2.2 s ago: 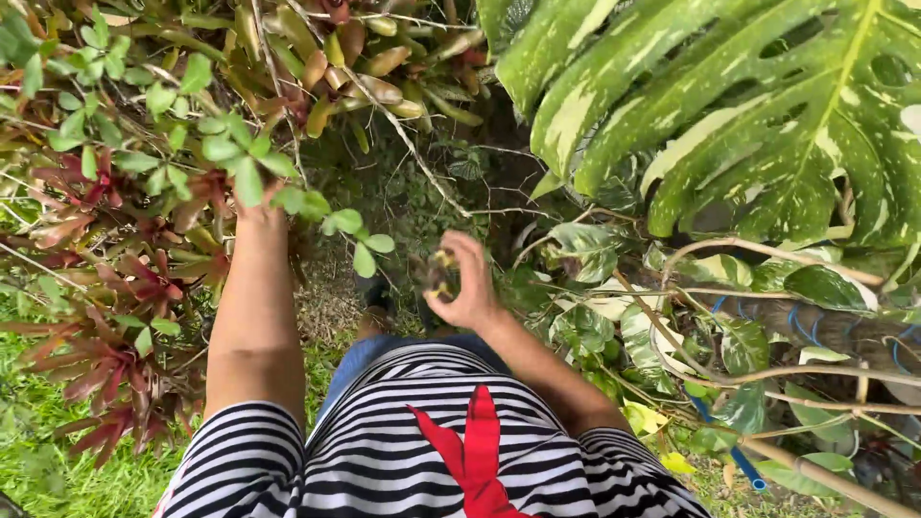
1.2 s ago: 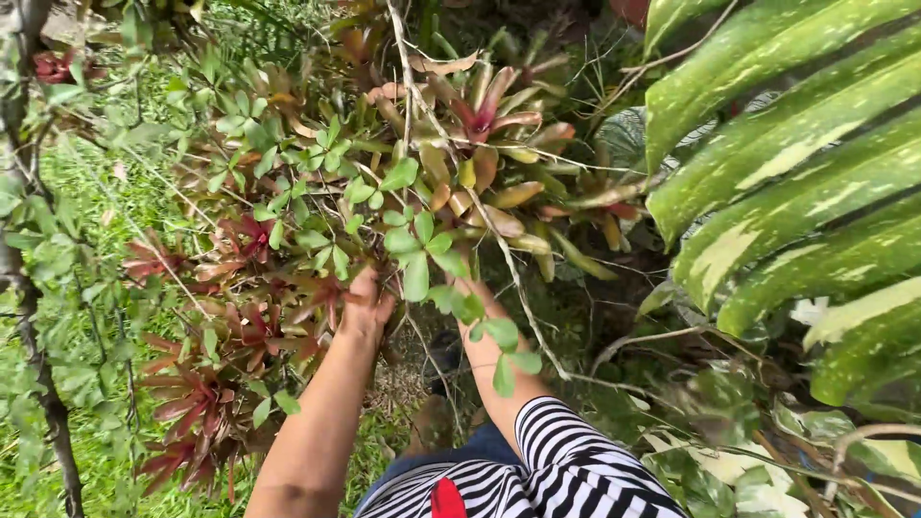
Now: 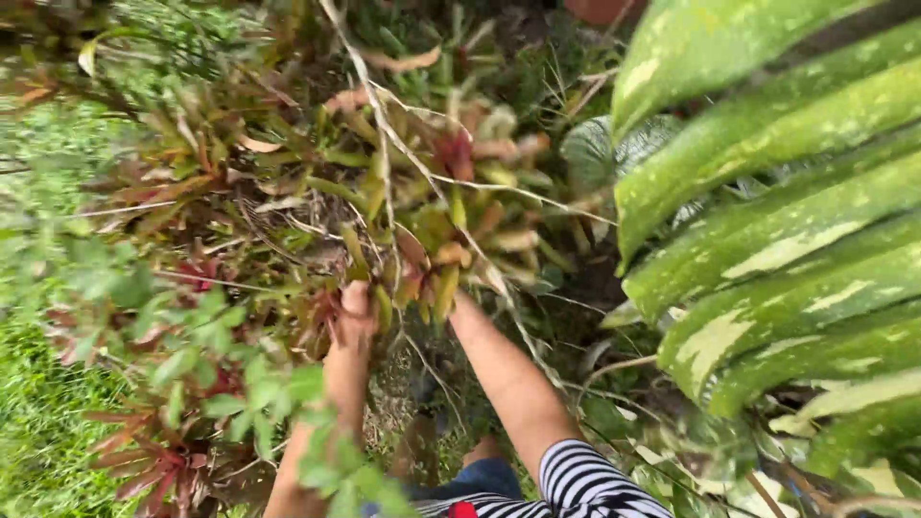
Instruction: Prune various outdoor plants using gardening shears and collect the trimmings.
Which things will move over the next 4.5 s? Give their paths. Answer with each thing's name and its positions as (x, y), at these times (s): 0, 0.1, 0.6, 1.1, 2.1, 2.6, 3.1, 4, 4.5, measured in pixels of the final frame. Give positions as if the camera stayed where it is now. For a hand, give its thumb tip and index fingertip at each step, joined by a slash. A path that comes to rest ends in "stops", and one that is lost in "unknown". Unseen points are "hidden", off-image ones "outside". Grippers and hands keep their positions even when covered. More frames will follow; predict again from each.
yellow-handled pruning shears: hidden hidden hidden (438, 304) (530, 356) (547, 388) (539, 419) (538, 411) (533, 422)
left hand: (369, 235)/(377, 230) (360, 234)/(371, 226) (333, 206)/(351, 186) (368, 231)/(383, 223) (388, 275)/(398, 266) (378, 318)/(379, 313) (448, 319)/(414, 291) (422, 340)/(385, 313) (349, 439)/(325, 419)
right hand: (425, 265)/(418, 271) (413, 257)/(404, 264) (382, 199)/(367, 203) (445, 273)/(431, 270) (528, 382)/(523, 364) (547, 418)/(538, 391) (538, 447)/(530, 413) (539, 437)/(531, 403) (537, 452)/(524, 421)

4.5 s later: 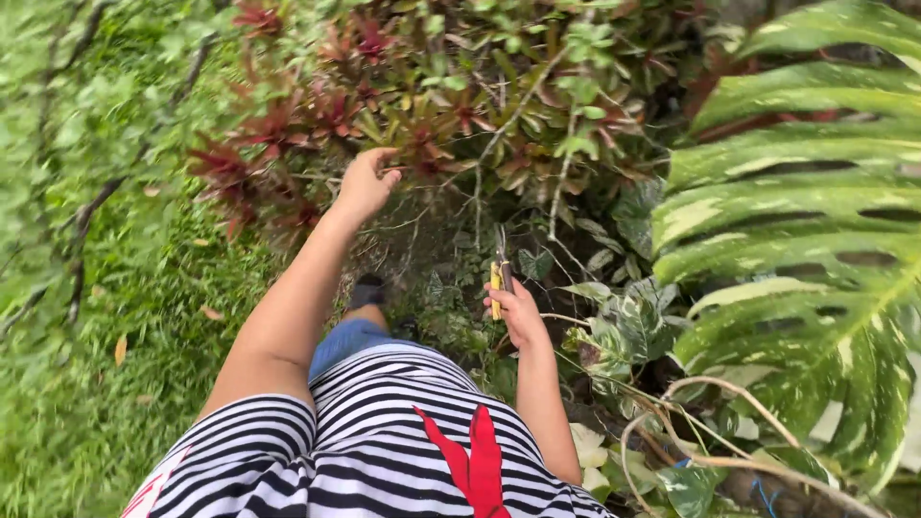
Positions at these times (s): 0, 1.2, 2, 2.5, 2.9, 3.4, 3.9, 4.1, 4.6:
yellow-handled pruning shears: (499, 276) (325, 333) (313, 239) (296, 146) (268, 126) (281, 129) (291, 136) (290, 123) (286, 137)
leafy branch bunch: (98, 201) (98, 201) (98, 201) (98, 201) (142, 183) (159, 176) (171, 174) (184, 184) (171, 192)
left hand: (396, 176)/(390, 155) (178, 338)/(155, 304) (191, 249)/(128, 204) (169, 228)/(130, 176) (137, 189)/(149, 186) (168, 197)/(168, 182) (185, 184)/(184, 181) (210, 206)/(205, 193) (205, 219)/(188, 203)
right hand: (490, 292)/(490, 277) (322, 366)/(319, 334) (306, 269)/(308, 238) (272, 156)/(283, 131) (259, 147)/(264, 151) (278, 162)/(301, 158) (290, 154)/(291, 150) (289, 153)/(287, 142) (279, 158)/(289, 156)

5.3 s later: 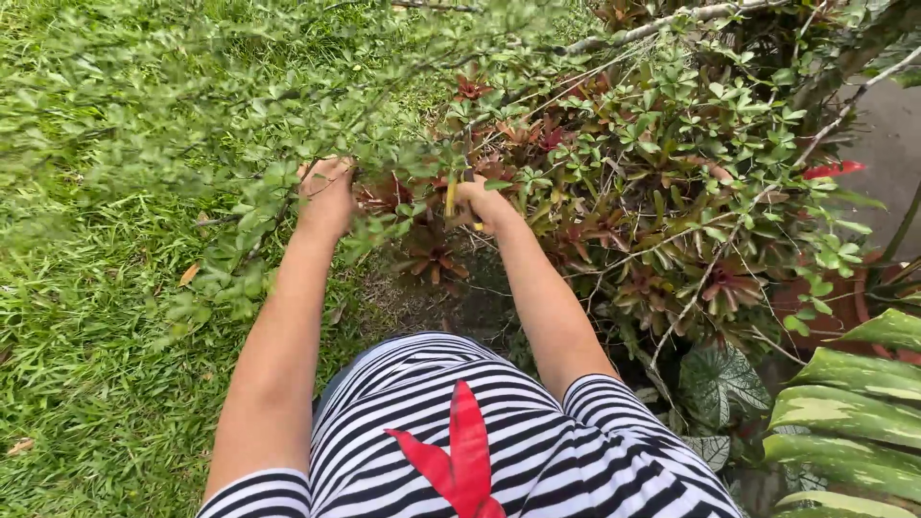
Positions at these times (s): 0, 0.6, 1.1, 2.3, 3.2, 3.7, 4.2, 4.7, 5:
yellow-handled pruning shears: (463, 180) (467, 162) (468, 169) (456, 211) (416, 119) (415, 63) (417, 54) (412, 64) (411, 74)
leafy branch bunch: (334, 158) (336, 157) (346, 163) (250, 132) (260, 22) outside outside outside outside
left hand: (346, 185)/(350, 160) (342, 185)/(352, 168) (352, 204)/(357, 180) (246, 127)/(261, 125) (271, 59)/(271, 39) (288, 43)/(302, 18) (297, 52)/(307, 32) (307, 69)/(315, 47) (306, 66)/(313, 45)
right hand: (453, 195)/(439, 183) (449, 178)/(452, 166) (458, 183)/(461, 181) (451, 219)/(441, 208) (403, 133)/(412, 125) (399, 72)/(405, 82) (398, 57)/(405, 70) (399, 66)/(411, 80) (400, 75)/(410, 84)

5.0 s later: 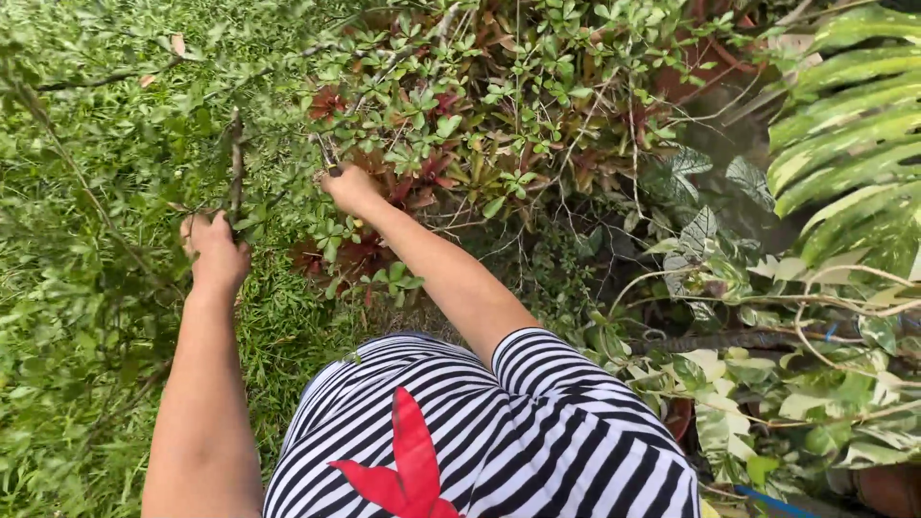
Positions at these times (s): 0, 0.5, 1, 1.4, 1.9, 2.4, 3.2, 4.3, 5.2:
yellow-handled pruning shears: (332, 168) (350, 193) (355, 192) (345, 174) (358, 209) (367, 201) (369, 193) (360, 178) (375, 173)
leafy branch bunch: (227, 213) (238, 212) (250, 232) (257, 234) (248, 225) (232, 196) (250, 205) (257, 209) (270, 213)
left hand: (245, 245)/(233, 224) (256, 229)/(254, 213) (266, 257)/(260, 246) (257, 252)/(242, 241) (242, 243)/(234, 235) (232, 211)/(239, 191) (269, 231)/(267, 218) (266, 228)/(269, 224) (278, 230)/(275, 220)
right hand: (328, 179)/(336, 176) (345, 208)/(339, 209) (351, 206)/(356, 210) (353, 204)/(357, 205) (347, 208)/(352, 215) (360, 210)/(350, 213) (367, 202)/(373, 207) (350, 191)/(352, 193) (368, 184)/(367, 189)

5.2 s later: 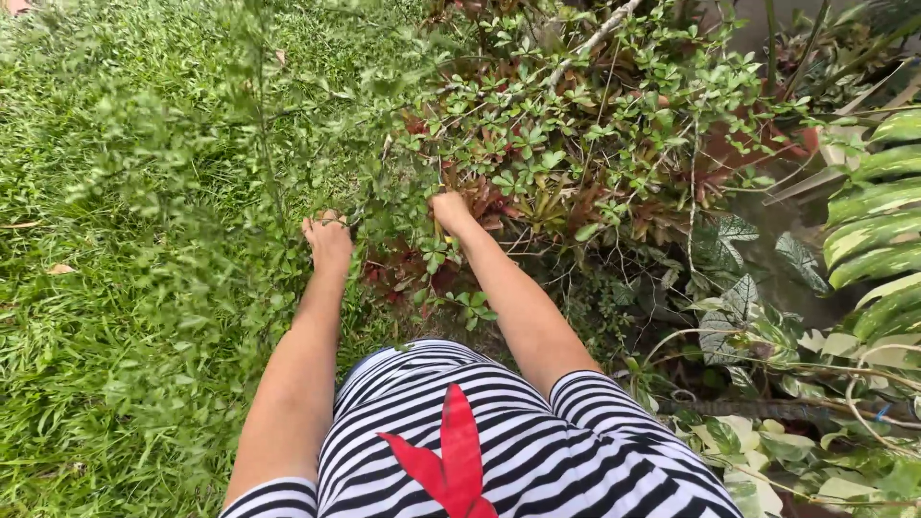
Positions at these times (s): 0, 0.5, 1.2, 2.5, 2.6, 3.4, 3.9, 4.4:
yellow-handled pruning shears: (440, 194) (433, 232) (446, 234) (384, 137) (391, 130) (388, 150) (390, 143) (380, 146)
leafy branch bunch: (343, 213) (310, 199) (273, 183) (247, 53) (251, 53) (296, 92) (318, 98) (288, 124)
left hand: (346, 230)/(345, 220) (306, 207)/(311, 202) (271, 178)/(266, 183) (258, 76)/(260, 57) (258, 80)/(262, 58) (305, 95)/(286, 91) (294, 81)/(301, 84) (292, 108)/(290, 127)
right hand: (432, 204)/(430, 208) (429, 234)/(428, 238) (444, 238)/(432, 239) (369, 142)/(390, 140) (374, 135)/(384, 142) (372, 145)/(378, 151) (384, 139)/(376, 155) (366, 140)/(366, 146)

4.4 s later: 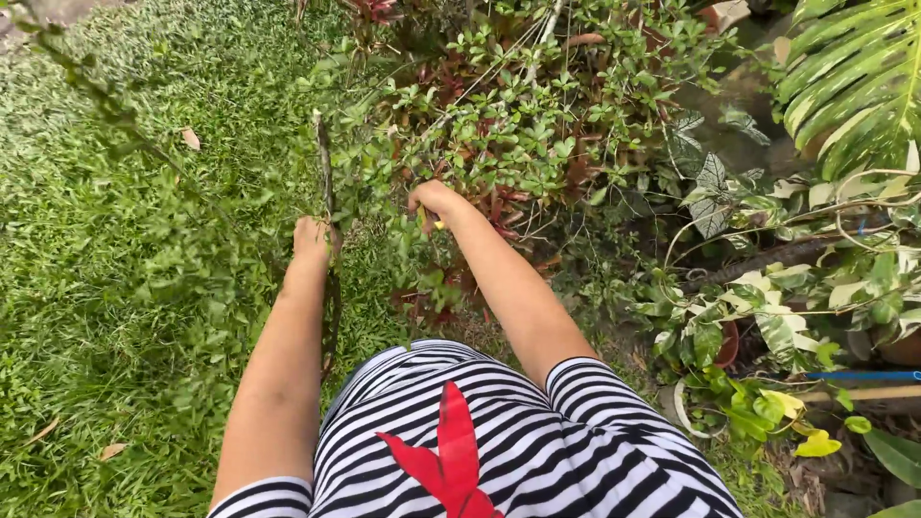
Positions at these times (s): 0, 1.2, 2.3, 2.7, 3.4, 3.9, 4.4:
yellow-handled pruning shears: (423, 201) (433, 240) (425, 174) (419, 161) (428, 180) (390, 181) (337, 214)
leafy branch bunch: (325, 219) (266, 228) (348, 65) (369, 46) (392, 89) (329, 84) (179, 43)
left hand: (324, 203)/(326, 220) (245, 231)/(250, 234) (351, 56)/(352, 58) (372, 38)/(361, 44) (387, 97)/(395, 84) (313, 85)/(324, 84) (188, 63)/(196, 56)
right hand: (408, 202)/(409, 207) (421, 244)/(416, 241) (425, 148)/(412, 139) (422, 148)/(420, 150) (420, 178)/(443, 180) (380, 175)/(388, 176) (324, 208)/(343, 204)

